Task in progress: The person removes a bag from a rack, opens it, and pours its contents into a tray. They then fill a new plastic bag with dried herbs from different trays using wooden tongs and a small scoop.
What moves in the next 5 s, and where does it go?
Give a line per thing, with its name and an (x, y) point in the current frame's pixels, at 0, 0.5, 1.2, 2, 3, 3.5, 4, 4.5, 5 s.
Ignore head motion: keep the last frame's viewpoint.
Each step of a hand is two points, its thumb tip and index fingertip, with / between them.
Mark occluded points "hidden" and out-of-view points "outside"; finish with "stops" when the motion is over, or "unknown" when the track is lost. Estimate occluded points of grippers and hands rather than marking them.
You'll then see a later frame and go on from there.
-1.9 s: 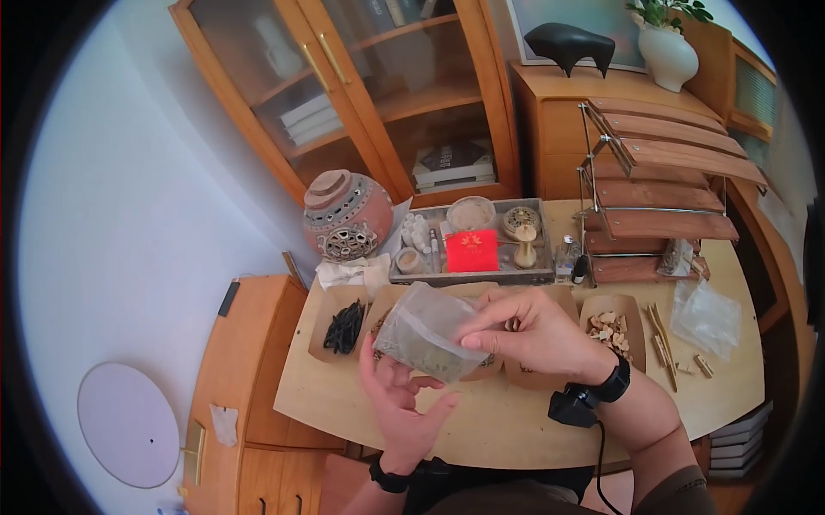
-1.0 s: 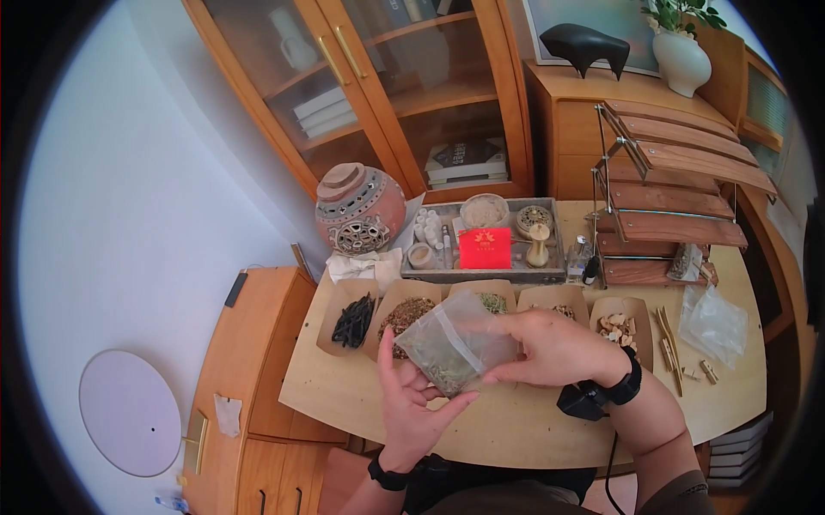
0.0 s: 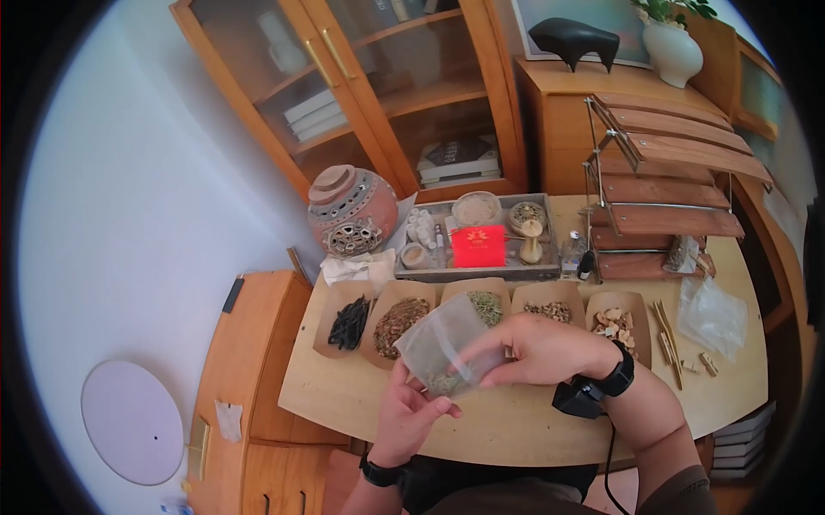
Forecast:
translucent plastic bag for green herbs: (447, 346) (447, 343) (442, 348) (428, 333) (460, 316) (466, 316) (466, 315) (471, 320) (475, 317)
left hand: (447, 397)/(422, 347) (425, 380)/(431, 355) (419, 373)/(427, 350) (422, 357)/(407, 330) (441, 338)/(430, 314) (450, 337)/(428, 304) (429, 342)/(422, 330) (429, 342)/(431, 327) (428, 347)/(428, 327)
right hand: (485, 385)/(455, 365) (496, 385)/(472, 372) (494, 377)/(474, 365) (523, 325)/(510, 295) (506, 328)/(491, 277) (501, 327)/(491, 275) (501, 324)/(500, 287) (501, 320)/(497, 291) (503, 315)/(496, 281)

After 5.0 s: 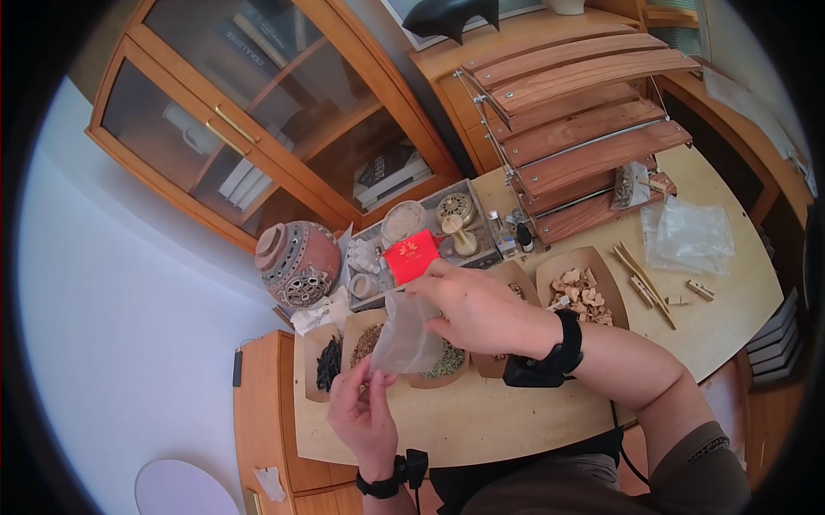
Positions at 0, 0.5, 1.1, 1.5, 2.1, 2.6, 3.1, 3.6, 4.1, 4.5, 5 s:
translucent plastic bag for green herbs: (407, 335) (400, 332) (390, 332) (354, 337) (404, 415) (434, 424) (473, 401) (487, 394) (497, 407) (511, 412) (599, 317)
left hand: (376, 374)/(369, 357) (372, 378)/(364, 370) (365, 380)/(358, 375) (335, 395)/(335, 384) (418, 439)/(422, 426) (464, 429)/(468, 424) (473, 418)/(482, 410) (475, 426)/(488, 426) (486, 422)/(490, 415) (488, 432)/(495, 428) (485, 428)/(487, 427)
right hand: (434, 324)/(416, 294) (435, 320)/(419, 284) (429, 327)/(406, 280) (417, 345)/(413, 284) (426, 417)/(424, 399) (476, 434)/(475, 411) (516, 427)/(514, 414) (527, 422)/(524, 415) (523, 432)/(523, 424) (528, 412)/(523, 407) (665, 319)/(665, 307)

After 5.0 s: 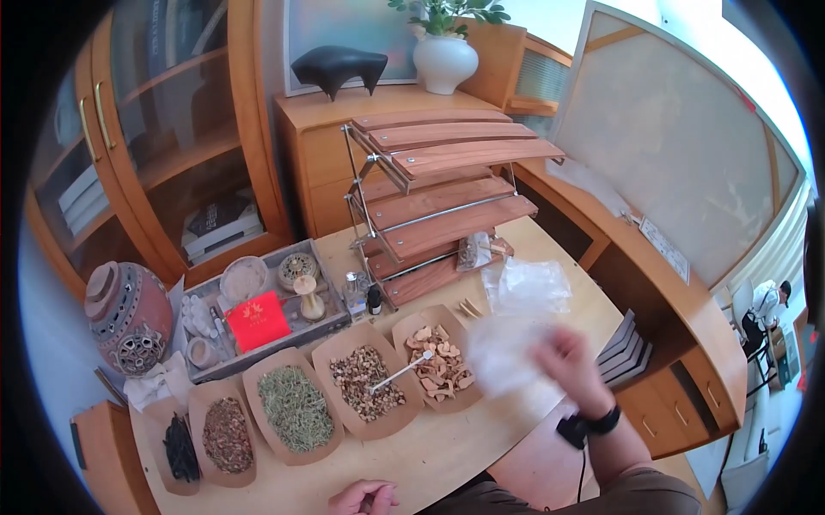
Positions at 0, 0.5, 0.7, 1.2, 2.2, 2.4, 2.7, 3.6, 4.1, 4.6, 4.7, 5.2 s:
translucent plastic bag for green herbs: (505, 353) (520, 287) (512, 295) stops
translucent plastic bag for brown herb pieces: (474, 251) (474, 251) (474, 251) (474, 251) (380, 443) (349, 481) (345, 480) (348, 473) (355, 477) (346, 475) (345, 474) (306, 475)
wooden clothespin: (498, 250) (498, 250) (498, 250) (502, 248) (410, 412) (357, 460) (340, 459) (336, 446) (508, 290) (523, 309) (526, 312) (541, 331)
left hand: (390, 487)/(390, 486) (401, 491)/(398, 485) (400, 491)/(397, 485) (401, 496)/(398, 491) (377, 495)/(374, 473) (361, 499)/(354, 475) (359, 492)/(353, 471) (362, 485)/(351, 464) (364, 490)/(358, 471) (359, 488)/(350, 468) (360, 487)/(352, 468) (336, 488)/(313, 465)
right hand: (530, 352)/(526, 343) (533, 279)/(539, 265) (516, 297)/(515, 277) (507, 261)/(510, 247) (432, 402)/(423, 389) (378, 450)/(361, 440) (353, 454)/(335, 443) (340, 428)/(345, 417) (519, 289)/(520, 283) (492, 305)/(496, 290) (463, 354)/(464, 331) (333, 448)/(300, 435)

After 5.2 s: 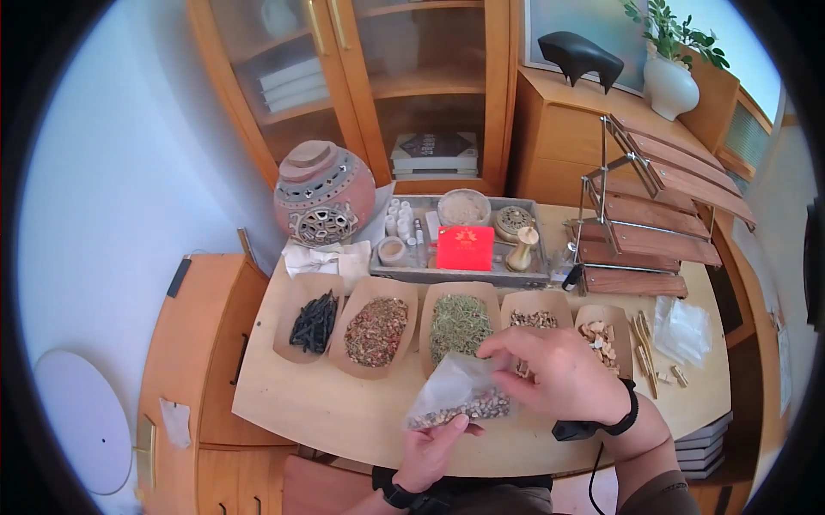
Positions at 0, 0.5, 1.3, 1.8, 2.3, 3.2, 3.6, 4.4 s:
translucent plastic bag for brown herb pieces: (456, 394) (468, 392) (477, 410) (476, 426) (459, 438) (457, 397) (463, 387) (471, 376)
left hand: (463, 419)/(457, 390) (431, 408)/(434, 401) (451, 411)/(453, 403) (447, 430)/(445, 429) (447, 441)/(440, 436) (488, 443)/(397, 363) (476, 431)/(399, 361) (465, 418)/(425, 358)
right hand: (507, 379)/(491, 354) (522, 372)/(501, 343) (521, 397)/(519, 388) (530, 427)/(538, 415) (511, 449)/(497, 432) (501, 432)/(470, 405) (506, 427)/(482, 389) (516, 420)/(489, 380)

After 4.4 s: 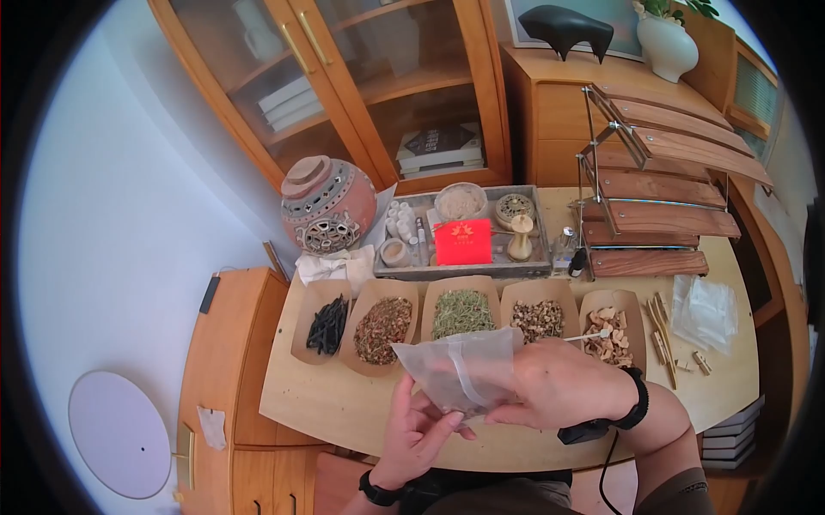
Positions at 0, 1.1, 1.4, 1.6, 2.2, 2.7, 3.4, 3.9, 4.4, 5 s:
translucent plastic bag for brown herb pieces: (459, 372) (470, 321) (487, 323) (501, 319) (537, 324) (540, 317) (544, 316) (539, 315) (536, 317) (542, 311)
left hand: (454, 414)/(415, 356) (469, 373)/(434, 324) (481, 371)/(451, 322) (492, 370)/(465, 316) (499, 366)/(488, 318) (507, 367)/(492, 320) (503, 361)/(491, 320) (490, 369)/(479, 339) (498, 364)/(487, 341) (504, 357)/(491, 331)
right hand: (498, 418)/(468, 377) (607, 292)/(606, 256) (618, 289)/(619, 256) (627, 285)/(627, 255) (572, 301)/(563, 258) (565, 311)/(556, 265) (565, 314)/(558, 261) (569, 301)/(562, 259) (555, 317)/(546, 273) (559, 314)/(559, 270)

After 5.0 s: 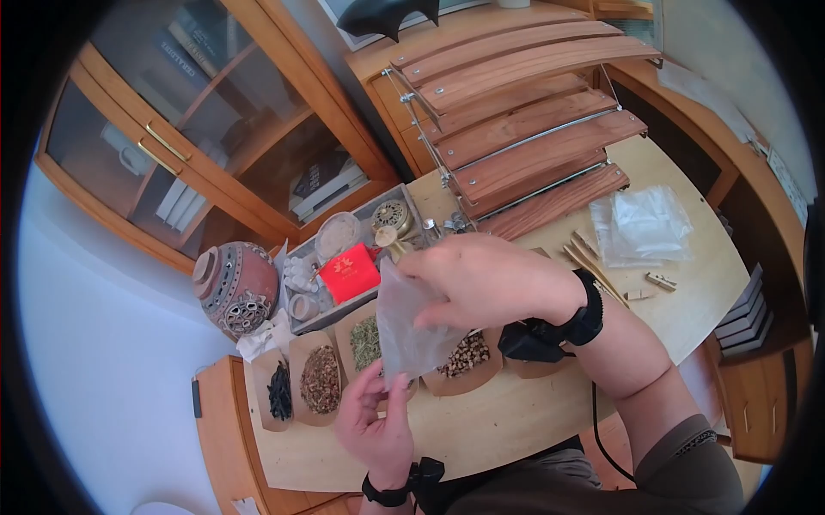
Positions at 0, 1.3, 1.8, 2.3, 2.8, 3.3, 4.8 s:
translucent plastic bag for brown herb pieces: (415, 324) (397, 332) (406, 327) (398, 331) (402, 324) (401, 322) (399, 356)
left hand: (400, 379)/(374, 362) (367, 386)/(359, 364) (389, 391)/(377, 368) (392, 395)/(388, 374) (374, 392)/(370, 367) (383, 388)/(371, 361) (378, 395)/(374, 392)
right hand: (428, 323)/(415, 276) (431, 285)/(411, 265) (451, 276)/(425, 264) (443, 287)/(409, 276) (457, 286)/(415, 267) (441, 300)/(405, 271) (417, 323)/(420, 309)

